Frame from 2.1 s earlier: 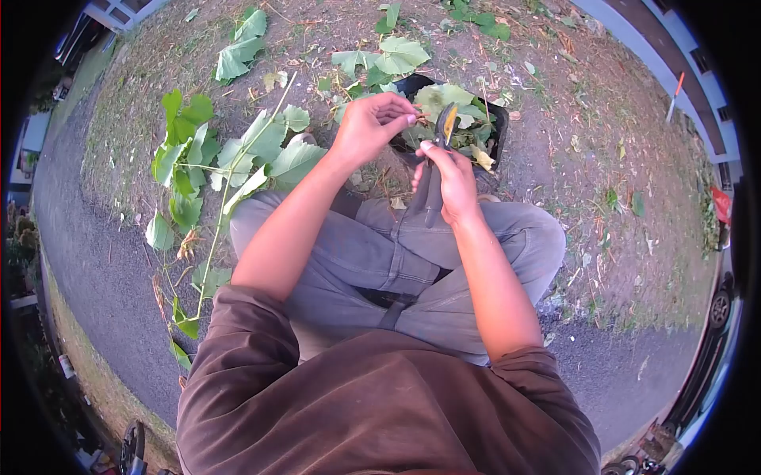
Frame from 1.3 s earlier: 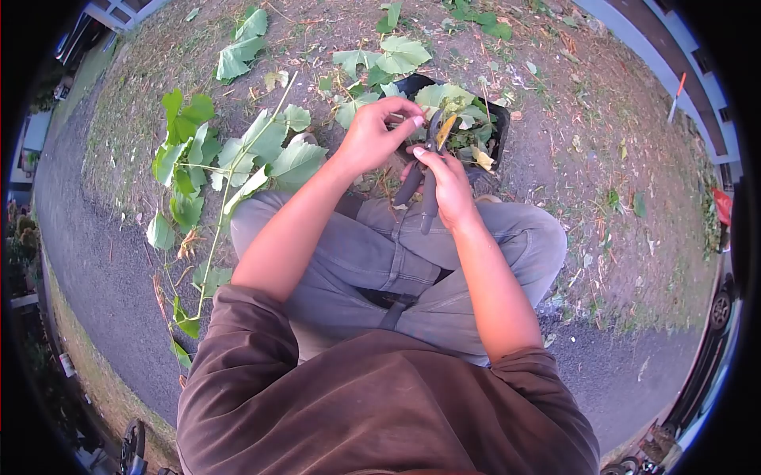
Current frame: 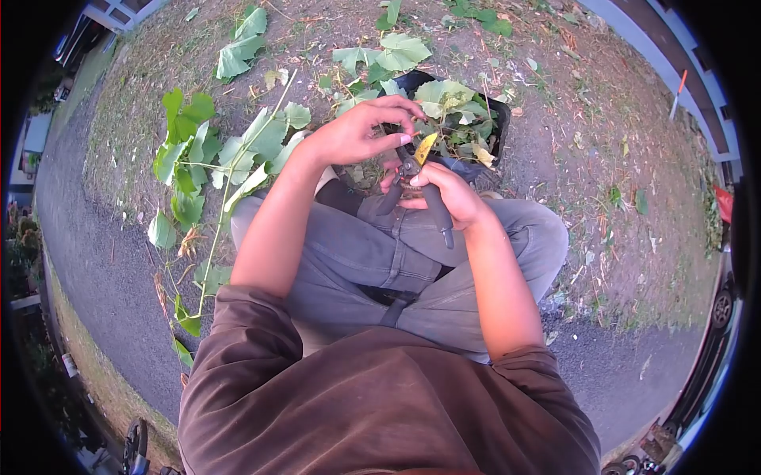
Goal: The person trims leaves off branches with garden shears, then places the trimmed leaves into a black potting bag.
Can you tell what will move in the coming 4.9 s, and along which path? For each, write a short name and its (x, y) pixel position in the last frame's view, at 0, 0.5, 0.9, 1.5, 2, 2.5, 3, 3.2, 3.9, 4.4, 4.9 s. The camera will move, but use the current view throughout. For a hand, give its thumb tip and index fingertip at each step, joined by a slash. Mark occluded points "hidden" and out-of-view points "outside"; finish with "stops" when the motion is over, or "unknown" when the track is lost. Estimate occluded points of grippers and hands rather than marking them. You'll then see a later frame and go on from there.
garden shears with dark handles and yellow blade: (413, 170) (410, 169) (409, 171) (409, 170) (409, 173) (410, 173) (409, 173) (409, 173) (411, 173) (413, 174) (435, 161)
left hand: (405, 141)/(411, 136) (405, 148)/(411, 143) (403, 149)/(409, 145) (404, 150)/(407, 144) (402, 153)/(408, 147) (407, 148)/(412, 141) (399, 143)/(408, 135) (399, 144)/(407, 135) (400, 145)/(407, 138) (401, 147)/(412, 137) (435, 151)/(421, 123)
right hand: (414, 178)/(390, 167) (413, 177)/(390, 167) (412, 180)/(391, 169) (412, 179)/(389, 169) (410, 180)/(391, 172) (409, 176)/(394, 178) (410, 178)/(391, 173) (410, 179)/(392, 173) (413, 182)/(394, 172) (412, 172)/(408, 190) (430, 156)/(416, 162)

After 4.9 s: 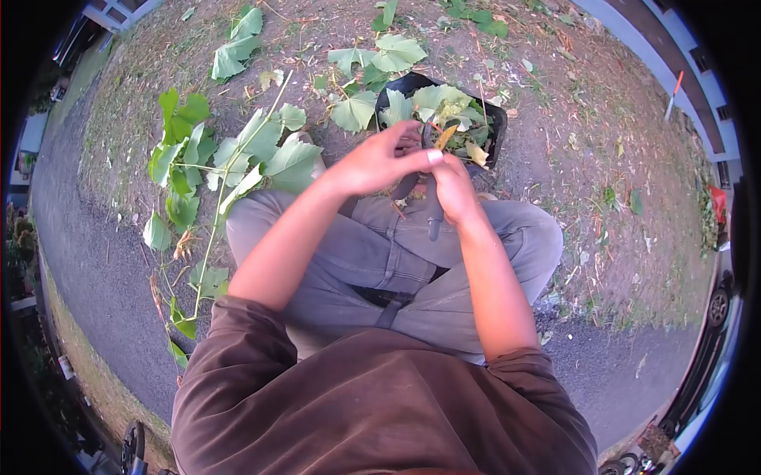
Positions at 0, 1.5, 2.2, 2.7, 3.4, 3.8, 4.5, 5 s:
garden shears with dark handles and yellow blade: (430, 163) (415, 166) (416, 164) (416, 164) (411, 168) (404, 177) stops
short brown twig: hidden (412, 129) (410, 130) (404, 131) (398, 121) hidden hidden hidden
left hand: (430, 154)/(416, 125) (412, 143)/(409, 135) (409, 140)/(409, 141) (401, 133)/(401, 130) (393, 127)/(395, 118) (397, 150)/(402, 139) stops
right hand: (425, 158)/(410, 164) (398, 168)/(409, 169) (401, 170)/(408, 168) (405, 157)/(400, 160) (401, 168)/(388, 167) (400, 180)/(388, 186) (402, 179)/(388, 185) (403, 180)/(388, 176)

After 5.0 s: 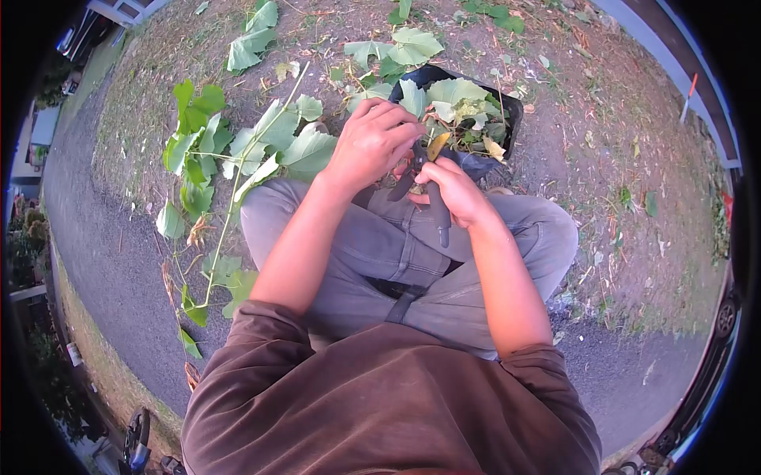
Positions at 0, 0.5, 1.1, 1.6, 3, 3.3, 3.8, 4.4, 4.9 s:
garden shears with dark handles and yellow blade: (423, 166) (423, 166) (424, 163) (425, 164) (429, 161) (451, 147) (455, 142) (457, 136) (460, 134)
left hand: (410, 144)/(421, 132) (410, 144)/(421, 133) (414, 142)/(421, 132) (411, 148)/(420, 134) (417, 128)/(415, 122) (420, 123)/(422, 124) (435, 156)/(434, 141) (427, 140)/(428, 131) (424, 131)/(430, 137)
right hand: (419, 170)/(405, 166) (420, 168)/(408, 169) (419, 166)/(412, 173) (420, 166)/(414, 176) (422, 160)/(410, 163) (430, 149)/(419, 146) (470, 122)/(431, 121) (436, 147)/(426, 116) (475, 118)/(432, 116)

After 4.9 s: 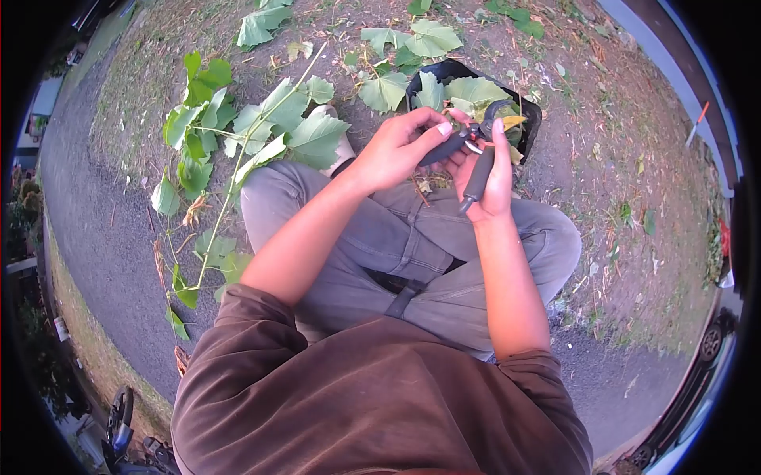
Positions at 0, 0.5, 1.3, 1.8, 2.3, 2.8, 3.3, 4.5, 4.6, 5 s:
garden shears with dark handles and yellow blade: (482, 134) (512, 133) (510, 133) (453, 142) (458, 144) (441, 146) (456, 145) (455, 146) (455, 145) (462, 143)
thin reddish-brown stem: (422, 194) (421, 195) (423, 69) (446, 116) (441, 108) (448, 101) (449, 116) (451, 112) (448, 106) (445, 104)
left hand: (447, 126)/(450, 133) (408, 194)/(420, 179) (395, 81)/(405, 77) (426, 118)/(439, 111) (419, 110)/(421, 100) (420, 108)/(424, 101) (438, 122)/(439, 115) (425, 118)/(444, 108) (422, 116)/(437, 107) (422, 104)/(421, 97)
right hand: (499, 120)/(455, 112) (504, 133)/(487, 110) (504, 157)/(476, 112) (441, 151)/(430, 147) (447, 146)/(437, 151) (433, 156)/(418, 157) (450, 145)/(432, 144) (448, 147)/(432, 146) (447, 148)/(431, 149) (453, 144)/(440, 147)

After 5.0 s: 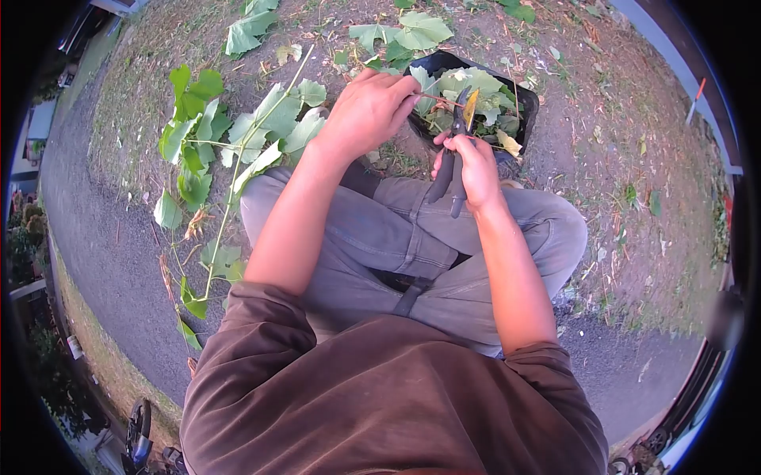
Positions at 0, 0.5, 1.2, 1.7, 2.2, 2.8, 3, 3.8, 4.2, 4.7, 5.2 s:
garden shears with dark handles and yellow blade: (458, 137) (448, 135) (460, 133) (447, 139) (452, 139) (450, 137) (449, 138) (453, 135) (448, 138) (457, 142) (475, 129)
thin reddish-brown stem: (436, 99) (422, 65) (450, 90) (459, 96) (451, 114) (451, 103) (444, 110) (442, 81) (454, 83) (464, 90) (407, 55)
left hand: (413, 100)/(412, 92) (399, 73)/(402, 75) (424, 100)/(431, 96) (435, 108)/(433, 104) (444, 123)/(438, 115) (438, 106)/(432, 109) (440, 111)/(434, 115) (417, 84)/(415, 89) (429, 97)/(424, 96) (451, 115)/(444, 105) (389, 71)/(384, 68)
right hand: (449, 139)/(436, 143) (442, 142)/(423, 130) (450, 136)/(433, 140) (434, 143)/(423, 134) (440, 139)/(429, 136) (439, 139)/(428, 135) (439, 143)/(433, 135) (442, 139)/(433, 127) (436, 142)/(430, 130) (435, 137)/(437, 141) (467, 128)/(450, 130)

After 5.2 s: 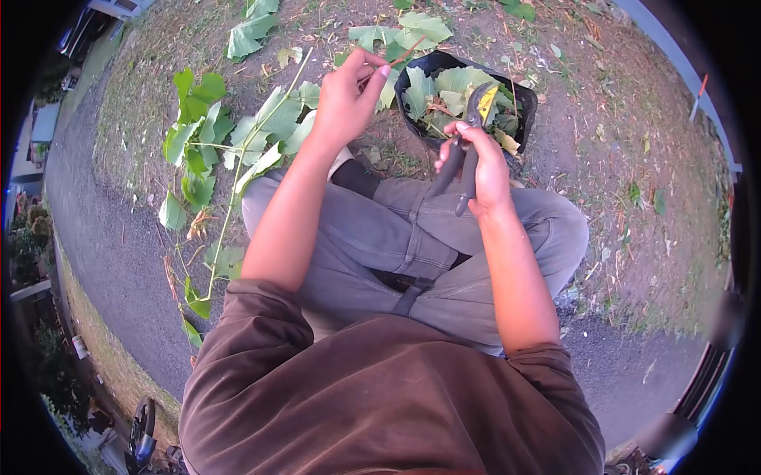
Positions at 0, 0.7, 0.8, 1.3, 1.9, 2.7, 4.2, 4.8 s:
garden shears with dark handles and yellow blade: (471, 128) (451, 132) (458, 129) (458, 129) (461, 129) (455, 132) stops
thin reddish-brown stem: (402, 56) (458, 83) (453, 81) (440, 106) (438, 91) (441, 102) (445, 97) (448, 96)
left hand: (384, 72)/(380, 70) (423, 94)/(429, 84) (421, 92)/(427, 82) (415, 102)/(419, 99) (413, 93)/(412, 96) (426, 102)/(422, 103) (426, 102)/(431, 99) (429, 100)/(432, 99)
right hand: (462, 127)/(446, 130) (439, 131)/(423, 136) (450, 124)/(429, 129) (451, 126)/(431, 127) (451, 130)/(436, 132) (442, 141)/(435, 137) (462, 135)/(422, 130) (462, 126)/(435, 128)

